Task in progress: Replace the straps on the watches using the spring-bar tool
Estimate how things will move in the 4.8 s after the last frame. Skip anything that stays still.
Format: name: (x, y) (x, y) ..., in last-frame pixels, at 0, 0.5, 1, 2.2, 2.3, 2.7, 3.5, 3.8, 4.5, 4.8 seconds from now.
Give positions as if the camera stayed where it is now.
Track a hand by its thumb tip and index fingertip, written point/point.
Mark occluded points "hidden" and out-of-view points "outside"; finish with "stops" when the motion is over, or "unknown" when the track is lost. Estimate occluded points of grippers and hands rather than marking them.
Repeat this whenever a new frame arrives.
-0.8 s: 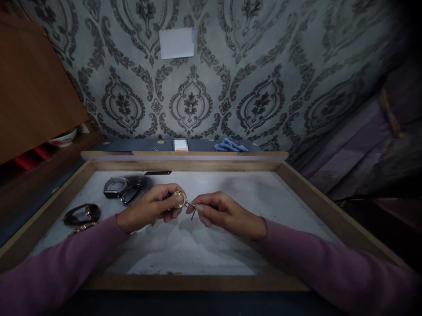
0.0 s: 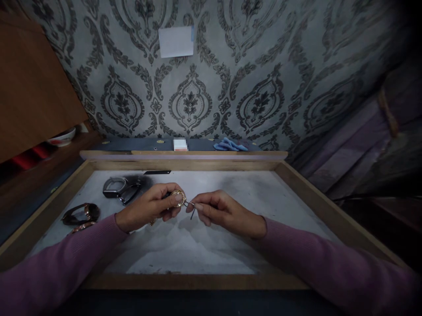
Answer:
left hand: (189, 194)/(183, 206) (190, 195)/(182, 208) (190, 197)/(182, 211) (188, 197)/(181, 210) (188, 197)/(181, 210) (187, 194)/(180, 207) (182, 190)/(182, 193) (182, 192)/(182, 190) (181, 203)/(180, 197) (185, 202)/(181, 201)
right hand: (193, 206)/(186, 216) (193, 206)/(186, 217) (193, 210)/(188, 220) (193, 208)/(186, 220) (192, 210)/(185, 220) (191, 210)/(185, 217) (206, 201)/(206, 206) (207, 202)/(206, 207) (197, 201)/(196, 208) (190, 208)/(190, 212)

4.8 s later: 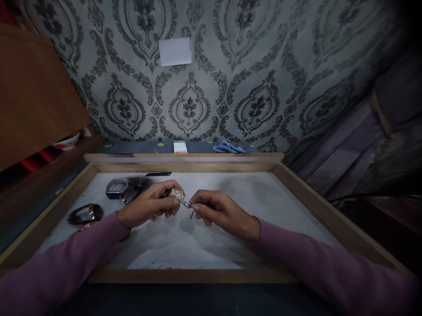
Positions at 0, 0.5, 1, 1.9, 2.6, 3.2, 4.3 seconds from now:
gold watch case: (177, 196) (178, 198) (179, 197) (178, 205) (187, 192) (185, 195) (191, 184)
black watch strap with gold buckle: (167, 192) (167, 196) (167, 196) (171, 198) (169, 185) (177, 186) (178, 188)
left hand: (185, 200)/(181, 200) (183, 206)/(181, 205) (185, 204)/(182, 204) (180, 217)/(188, 190) (175, 185)/(177, 178) (182, 190)/(178, 201) (180, 193)/(185, 199)
right hand: (190, 206)/(190, 211) (189, 204)/(189, 210) (191, 206)/(191, 213) (170, 207)/(179, 202) (185, 190)/(186, 187) (185, 193)/(179, 184) (190, 183)/(191, 179)

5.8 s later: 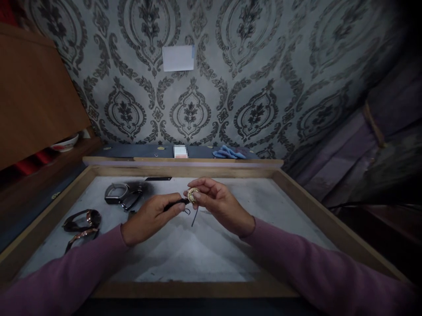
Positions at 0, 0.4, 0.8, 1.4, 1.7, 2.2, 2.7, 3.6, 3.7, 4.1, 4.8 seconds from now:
gold watch case: (193, 195) (191, 196) (190, 197) (189, 199) (189, 199) (189, 200) (189, 202) stops
left hand: (187, 205)/(186, 215) (184, 201)/(183, 212) (182, 199)/(184, 208) (181, 202)/(185, 208) (181, 202)/(185, 209) (183, 204)/(190, 211) (185, 202)/(187, 216) (181, 202)/(181, 209) (181, 203)/(181, 212) (178, 203)/(178, 213) (178, 207)/(176, 215)
right hand: (193, 194)/(190, 188) (191, 196)/(187, 187) (189, 198)/(187, 191) (189, 200)/(186, 193) (189, 200)/(186, 193) (189, 201)/(186, 194) (188, 204)/(183, 197) (188, 204)/(184, 197) (188, 205)/(184, 197) (187, 206)/(182, 200) (186, 207)/(181, 201)

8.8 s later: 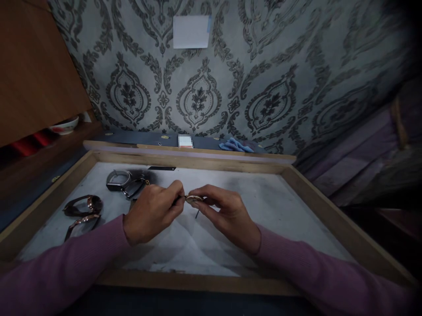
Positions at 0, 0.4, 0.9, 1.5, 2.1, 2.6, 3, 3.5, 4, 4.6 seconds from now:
gold watch case: (194, 199) (194, 197) (193, 197) (194, 197) (196, 198) (197, 199) (198, 197) (199, 198) (203, 196) (199, 192)
left hand: (180, 197)/(180, 203) (181, 197)/(181, 203) (182, 198)/(181, 205) (183, 200)/(182, 206) (188, 198)/(185, 204) (190, 200)/(187, 206) (187, 202)/(188, 201) (187, 201)/(187, 202) (188, 205)/(182, 209) (187, 194)/(181, 203)
right hand: (192, 201)/(188, 199) (193, 199)/(187, 197) (196, 199)/(189, 199) (195, 200)/(189, 200) (193, 200)/(190, 199) (191, 204)/(190, 202) (195, 200)/(191, 197) (194, 200)/(191, 198) (199, 197)/(195, 197) (197, 195)/(187, 188)

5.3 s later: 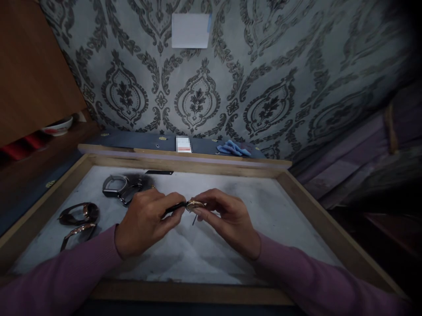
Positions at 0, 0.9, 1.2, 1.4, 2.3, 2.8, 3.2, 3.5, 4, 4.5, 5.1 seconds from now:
gold watch case: (195, 205) (194, 204) (196, 207) (196, 209) (197, 210) (196, 210) (193, 214) (197, 202) (196, 205) stops
black watch strap with gold buckle: (175, 207) (182, 207) (185, 207) (186, 208) (186, 209) (187, 209) (186, 207) (169, 204) (170, 201) (170, 205) (182, 206)
right hand: (194, 209)/(193, 205) (194, 209)/(192, 203) (196, 209)/(192, 206) (197, 212)/(194, 210) (199, 215)/(196, 214) (198, 214)/(195, 213) (195, 216)/(191, 215) (195, 208)/(196, 205) (196, 205)/(196, 203) (194, 208)/(195, 205) (192, 210)/(194, 208)

